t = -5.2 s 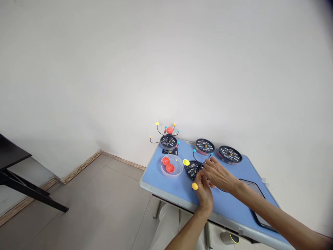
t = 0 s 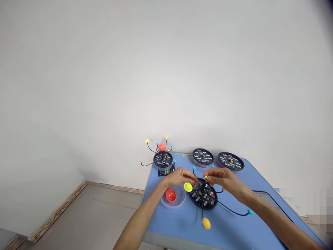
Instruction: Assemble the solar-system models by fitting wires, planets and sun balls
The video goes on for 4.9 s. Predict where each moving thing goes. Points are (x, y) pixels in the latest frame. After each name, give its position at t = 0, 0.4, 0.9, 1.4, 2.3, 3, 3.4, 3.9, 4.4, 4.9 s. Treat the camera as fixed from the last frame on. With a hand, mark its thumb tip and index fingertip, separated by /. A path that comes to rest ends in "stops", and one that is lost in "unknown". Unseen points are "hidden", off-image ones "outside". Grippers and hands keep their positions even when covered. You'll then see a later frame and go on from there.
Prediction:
small yellow planet ball: (206, 177) (202, 183) (200, 185) (203, 183) (201, 184) hidden hidden hidden (202, 184) (202, 184)
left hand: (197, 184)/(199, 184) (199, 190)/(202, 187) (201, 191)/(200, 187) (202, 192)/(203, 189) (202, 192)/(202, 190) (199, 190)/(204, 189) (199, 189)/(202, 188) (201, 192)/(202, 190) (202, 190)/(203, 187) (202, 187)/(202, 188)
right hand: (205, 177)/(205, 181) (205, 182)/(200, 187) (204, 183)/(200, 189) (203, 182)/(202, 188) (202, 183)/(200, 189) (202, 183)/(197, 188) (202, 184)/(194, 187) (209, 184)/(205, 191) (212, 180)/(209, 187) (204, 183)/(203, 188)

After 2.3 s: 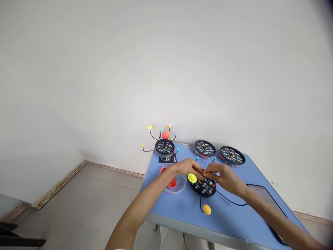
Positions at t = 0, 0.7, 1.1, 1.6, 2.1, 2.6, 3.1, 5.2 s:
black solar-system model with wires and planets: (203, 184) (203, 183) (202, 183) (203, 184) (205, 183) (205, 183) (206, 183) (213, 188)
left hand: (204, 181)/(204, 179) (201, 179)/(205, 179) (200, 178)/(203, 178) (203, 181)/(204, 179) (205, 179)/(205, 177) (205, 176)/(203, 177) (207, 176)/(204, 178) (175, 181)/(179, 186)
right hand: (205, 173)/(202, 179) (206, 173)/(199, 178) (205, 174)/(196, 176) (212, 174)/(207, 181) (216, 171)/(212, 177) (207, 173)/(205, 178) (202, 172)/(203, 176) unknown

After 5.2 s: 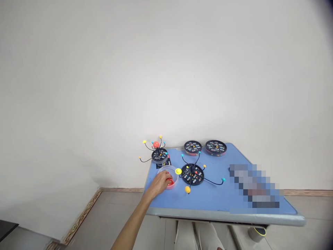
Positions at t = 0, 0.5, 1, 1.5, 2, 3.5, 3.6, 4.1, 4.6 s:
red sun ball half: hidden hidden (157, 176) (171, 210) (187, 247) outside outside outside outside
red sun ball half: (170, 183) (170, 183) (164, 177) (181, 212) (207, 244) outside outside outside outside
left hand: (168, 179)/(173, 183) (167, 174)/(170, 174) (160, 173)/(160, 175) (176, 203)/(179, 207) (186, 231)/(190, 228) outside/(197, 237) outside/(195, 234) outside/(195, 233) outside/(198, 236)

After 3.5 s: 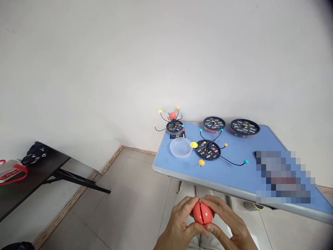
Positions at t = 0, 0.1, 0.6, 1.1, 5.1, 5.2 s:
left hand: (210, 230)/(203, 199) (209, 231)/(201, 197) (206, 231)/(202, 197) (197, 211)/(204, 199) unknown

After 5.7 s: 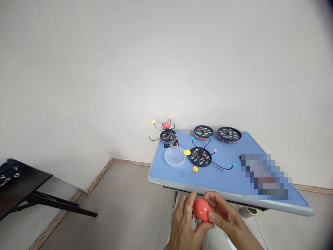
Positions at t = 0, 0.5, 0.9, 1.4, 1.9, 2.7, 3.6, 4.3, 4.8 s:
red sun ball half: (199, 209) (202, 209) (202, 203) (212, 170) (205, 164) (208, 137) (209, 140) (207, 140) (206, 141)
red sun ball half: (206, 210) (208, 209) (208, 204) (218, 171) (209, 164) (212, 137) (212, 141) (211, 139) (209, 141)
left hand: (210, 221)/(195, 193) (215, 219)/(202, 196) (207, 213)/(199, 190) (177, 159)/(180, 154) (183, 140)/(186, 141) (187, 140)/(190, 144) (177, 152)/(180, 151) (196, 152)/(198, 151) (202, 153)/(202, 152)
right hand: (209, 209)/(204, 202) (213, 206)/(200, 197) (209, 200)/(195, 196) (218, 166)/(211, 177) (208, 160)/(205, 170) (208, 133)/(207, 139) (209, 136)/(207, 142) (207, 136)/(206, 141) (206, 140)/(205, 143)

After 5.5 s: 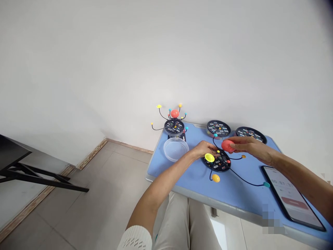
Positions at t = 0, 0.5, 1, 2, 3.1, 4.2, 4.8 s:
right hand: (227, 144)/(223, 145) (227, 144)/(221, 144) (226, 147)/(221, 142) (223, 149)/(220, 146) (230, 150)/(224, 149) (228, 151)/(225, 147) (228, 153)/(222, 146)

